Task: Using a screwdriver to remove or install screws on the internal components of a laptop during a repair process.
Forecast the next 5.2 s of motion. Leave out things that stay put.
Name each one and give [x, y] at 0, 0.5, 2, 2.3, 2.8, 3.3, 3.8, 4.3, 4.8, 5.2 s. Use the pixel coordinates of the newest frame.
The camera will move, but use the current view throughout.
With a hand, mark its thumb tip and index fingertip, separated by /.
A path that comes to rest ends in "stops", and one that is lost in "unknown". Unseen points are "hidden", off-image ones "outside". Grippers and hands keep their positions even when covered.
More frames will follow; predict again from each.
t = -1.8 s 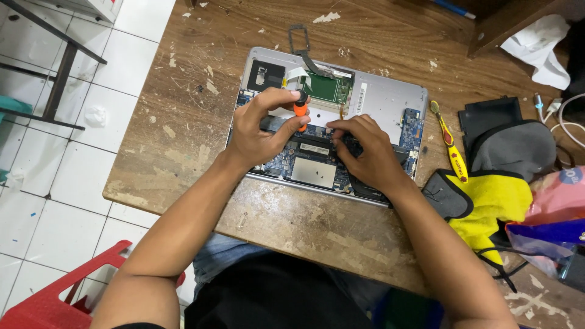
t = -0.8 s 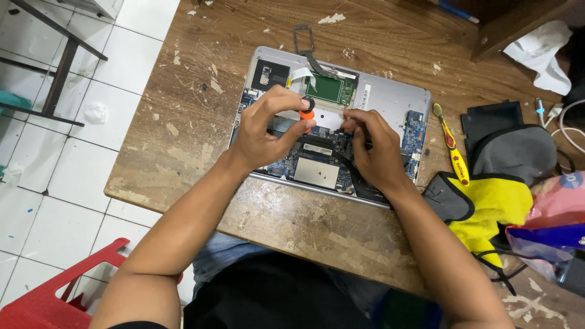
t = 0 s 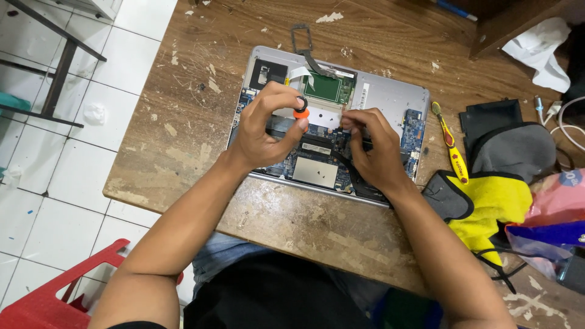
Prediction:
orange and black screwdriver: [301, 111] [315, 116] [309, 127] [318, 120] [320, 125] [314, 126] [308, 126] [306, 124] [311, 121] [312, 121]
left hand: [307, 121]/[302, 107] [319, 124]/[324, 109] [322, 134]/[312, 124] [325, 129]/[328, 123] [324, 132]/[326, 123] [324, 131]/[320, 121] [322, 131]/[311, 122] [316, 129]/[312, 123] [316, 125]/[321, 118] [316, 131]/[320, 117]
right hand: [355, 127]/[344, 114] [346, 131]/[336, 119] [340, 137]/[332, 135] stops

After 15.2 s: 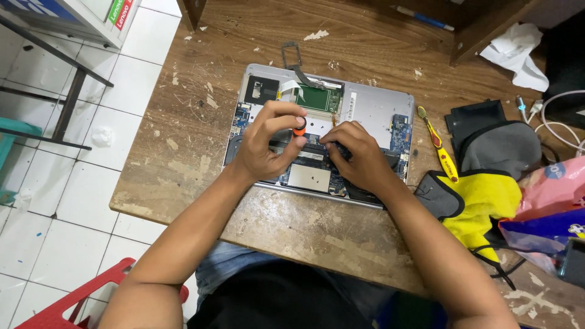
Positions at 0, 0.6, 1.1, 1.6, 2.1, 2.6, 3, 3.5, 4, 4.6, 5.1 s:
orange and black screwdriver: [299, 130] [300, 131] [301, 129] [299, 129] [297, 128] [292, 123] [293, 125] [285, 123] [284, 124] [302, 133] [314, 142]
left hand: [309, 138]/[306, 122] [304, 138]/[309, 125] [304, 132]/[311, 122] [300, 134]/[308, 122] [308, 137]/[301, 123] [303, 128]/[291, 115] [301, 129]/[271, 118] [294, 125]/[263, 117] [297, 128]/[270, 118] [305, 136]/[297, 119] [319, 146]/[319, 131]
right hand: [328, 144]/[321, 142] [329, 144]/[321, 143] [329, 144]/[321, 143] [329, 144]/[322, 144] [328, 144]/[322, 143] [328, 145]/[321, 143] [325, 146]/[322, 142] [324, 137]/[317, 131] [324, 132]/[316, 116] [321, 144]/[315, 146] [328, 145]/[328, 160]

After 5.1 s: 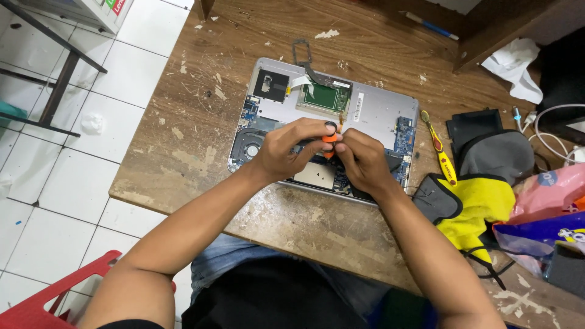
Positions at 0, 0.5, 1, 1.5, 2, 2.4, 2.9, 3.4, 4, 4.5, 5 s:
orange and black screwdriver: [329, 138] [332, 140] [334, 140] [335, 141] [335, 142] [341, 143] [349, 143] [354, 155] [347, 129] [336, 130] [334, 132]
opened silver laptop: [323, 133] [323, 133] [323, 133] [323, 133] [323, 133] [323, 133] [323, 133] [327, 132] [321, 118] [321, 112] [322, 113]
left hand: [334, 142]/[335, 127] [333, 144]/[337, 133] [333, 144]/[340, 130] [335, 145]/[343, 131] [336, 145]/[344, 132] [339, 148]/[349, 135] [339, 144]/[361, 135] [346, 167]/[366, 154] [341, 128]/[363, 122] [337, 140]/[340, 131] [338, 140]/[343, 126]
right hand: [339, 143]/[336, 157] [341, 139]/[340, 158] [342, 140]/[340, 158] [343, 140]/[339, 159] [343, 142]/[340, 160] [326, 151]/[334, 149] [340, 155]/[334, 144] [332, 159]/[337, 144] [324, 137]/[334, 128] [317, 140]/[323, 129] [322, 144]/[323, 131]

